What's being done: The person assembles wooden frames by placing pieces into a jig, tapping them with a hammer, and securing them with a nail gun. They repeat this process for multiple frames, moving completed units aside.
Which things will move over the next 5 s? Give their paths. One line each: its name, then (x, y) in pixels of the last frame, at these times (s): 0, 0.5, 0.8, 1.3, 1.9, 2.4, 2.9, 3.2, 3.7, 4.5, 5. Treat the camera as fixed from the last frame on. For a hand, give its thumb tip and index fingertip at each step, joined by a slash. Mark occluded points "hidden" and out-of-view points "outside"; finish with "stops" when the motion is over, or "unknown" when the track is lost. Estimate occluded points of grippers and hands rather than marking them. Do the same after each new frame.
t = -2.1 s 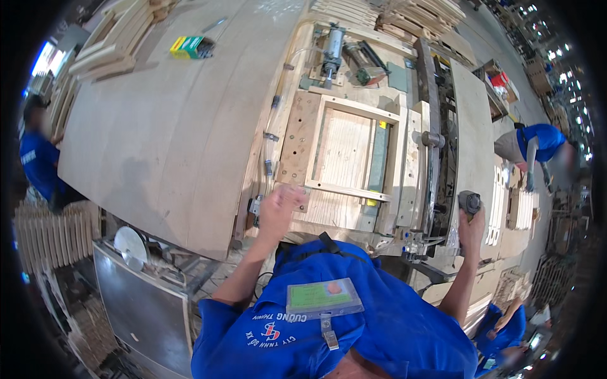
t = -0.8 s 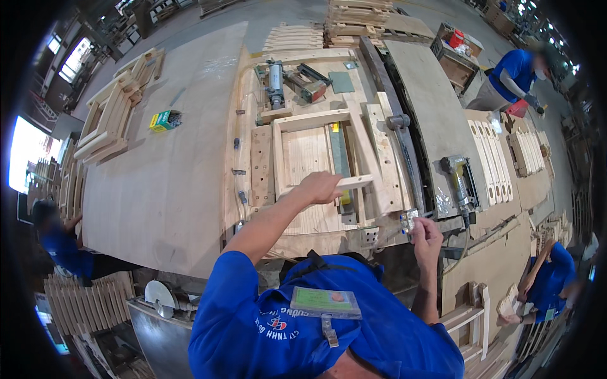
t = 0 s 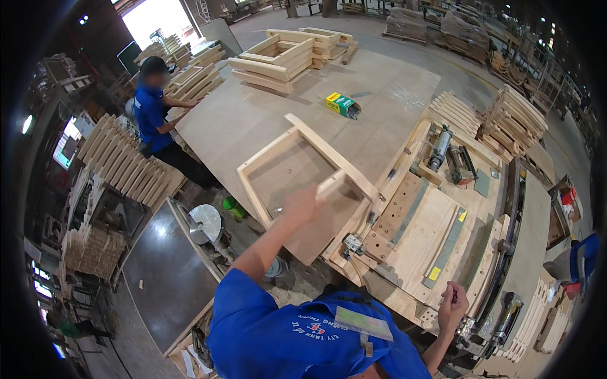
wooden frame: (303, 175) (234, 113) stops
wooden frame: outside outside outside outside outside (495, 359) (467, 241) (450, 228) (449, 229) (458, 227) (449, 228)
left hand: (325, 201)/(313, 190) (331, 144)/(328, 135) (413, 229)/(415, 223) (450, 320)/(451, 316) (443, 334)/(443, 331) (440, 360)/(455, 354) (432, 281)/(434, 274) (419, 265)/(419, 258) (412, 267)/(410, 258) (421, 259)/(423, 256) (429, 256)/(425, 254)
right hand: (449, 287)/(448, 286) (425, 310)/(424, 308) (408, 328)/(413, 320) outside outside (497, 364)/(497, 372) (488, 247)/(495, 259) (463, 230)/(469, 241) (454, 242)/(469, 239) (420, 276)/(431, 263) (471, 313)/(490, 307)

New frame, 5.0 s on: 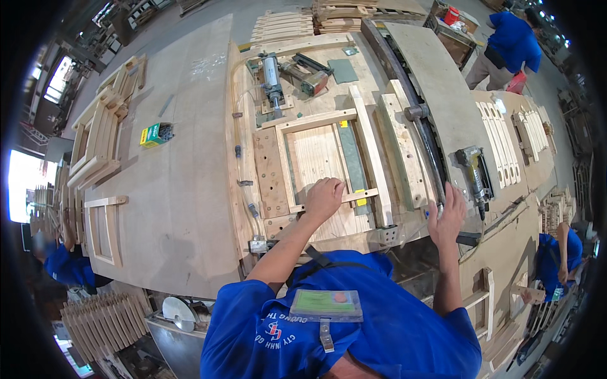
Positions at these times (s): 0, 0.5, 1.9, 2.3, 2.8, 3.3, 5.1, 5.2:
pneumatic nail gun: (475, 174) (475, 174) (475, 174) (475, 174) (475, 174) (474, 170) (392, 206) (396, 198)
rubber mallet: (422, 127) (405, 126) (310, 119) (311, 119) (399, 116) (405, 117) stops
left hand: (343, 184)/(339, 185) (344, 181)/(339, 182) (352, 183)/(346, 183) (351, 180)/(345, 180) (346, 183)/(340, 185) (377, 188)/(368, 193) (396, 226)/(391, 233) (397, 224)/(391, 230)
right hand: (434, 202)/(450, 184) (410, 149)/(415, 138) (320, 135)/(333, 143) (323, 129)/(335, 133) (401, 137)/(408, 138) (471, 183)/(480, 166) (388, 213)/(394, 204) (391, 207)/(395, 203)

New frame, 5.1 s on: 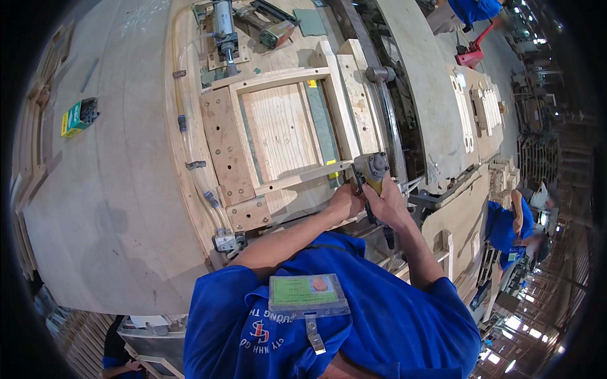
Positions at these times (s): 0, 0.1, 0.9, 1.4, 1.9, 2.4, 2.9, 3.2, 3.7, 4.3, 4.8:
pneumatic nail gun: (372, 178) (377, 171) (352, 70) (349, 68) (277, 70) (253, 73) (264, 83) (287, 151) (276, 172) (355, 149) (438, 135)
left hand: (366, 194)/(360, 200) (369, 192)/(360, 197) (347, 97)/(338, 102) (347, 95)/(341, 103) (294, 92)/(297, 92) (276, 92)/(281, 89) (286, 95)/(291, 99) (316, 155)/(323, 156) (309, 168)/(315, 167) (293, 208)/(289, 194) (270, 207)/(263, 202)
right hand: (367, 185)/(371, 175) (369, 178)/(372, 173) (343, 72)/(347, 74) (340, 75)/(346, 73) (283, 87)/(290, 74) (262, 87)/(265, 71) (270, 99)/(267, 78) (299, 167)/(284, 150) (290, 180)/(274, 169) (358, 168)/(357, 148) (438, 145)/(447, 126)

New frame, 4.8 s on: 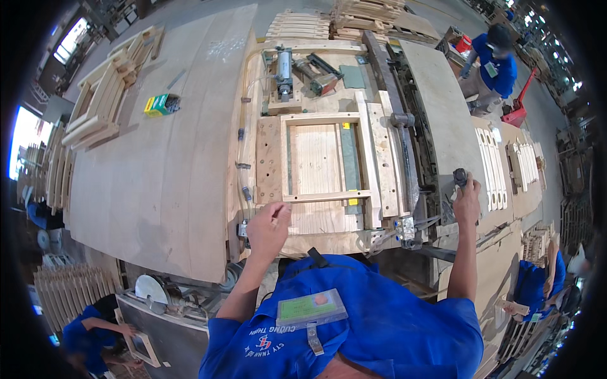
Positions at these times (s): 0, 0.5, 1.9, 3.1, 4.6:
wooden frame: (324, 158) (326, 157) (182, 202) hidden (96, 189)
wooden frame: hidden (453, 326) (453, 326) (453, 326) (424, 201)
left hand: (288, 207)/(286, 206) (335, 202)/(329, 193) (220, 216)/(206, 211) (376, 225)/(377, 218) (398, 272)/(409, 250)
right hand: (460, 191)/(469, 172) (401, 244)/(402, 232) (374, 210)/(373, 203) (398, 291)/(402, 280) (472, 192)/(486, 184)

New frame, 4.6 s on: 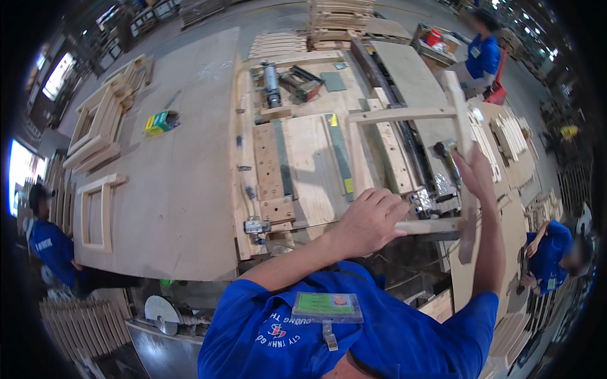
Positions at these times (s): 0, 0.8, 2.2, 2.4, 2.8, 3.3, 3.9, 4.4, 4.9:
wooden frame: (413, 169) (318, 152) (325, 145) (324, 149) (323, 151) stops
rubber mallet: (397, 122) (397, 122) (397, 122) (397, 122) (397, 122) (397, 122) (383, 125) (399, 112) (369, 185)
left hand: (403, 233)/(407, 207) (331, 195)/(324, 190) (316, 184)/(315, 174) (335, 176)/(335, 171) (335, 169)/(334, 170) (334, 169)/(332, 172) (338, 178)/(335, 181) (336, 177)/(334, 177) (343, 170)/(338, 176)
right hand: (455, 154)/(467, 145) (347, 140)/(358, 136) (374, 184)/(375, 169) (425, 193)/(434, 179) (421, 181)/(430, 169) (402, 187)/(409, 174) (388, 153)/(390, 149) (402, 149)/(400, 153) (377, 205)/(382, 208)

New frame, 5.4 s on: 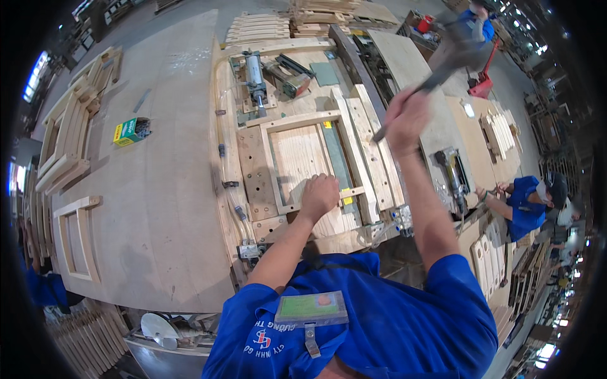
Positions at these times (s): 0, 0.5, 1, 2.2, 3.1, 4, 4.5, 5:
pneumatic nail gun: (453, 172) (453, 172) (453, 172) (451, 162) (382, 197) (361, 110) (354, 108) (292, 111)
rubber mallet: (446, 66) (370, 65) (273, 104) (383, 115) stops
left hand: (339, 182)/(333, 186) (339, 182)/(335, 185) (334, 183)/(328, 185) (339, 182)/(333, 184) (381, 216)/(372, 225) (359, 138)/(357, 146) (360, 137)/(359, 144) (318, 128)/(321, 131)
right hand: (418, 96)/(402, 106) (379, 98)/(372, 122) (294, 130)/(300, 148) (446, 175)/(456, 160) (378, 203)/(383, 193) (354, 115)/(360, 116) (352, 115)/(361, 117) (302, 125)/(299, 107)

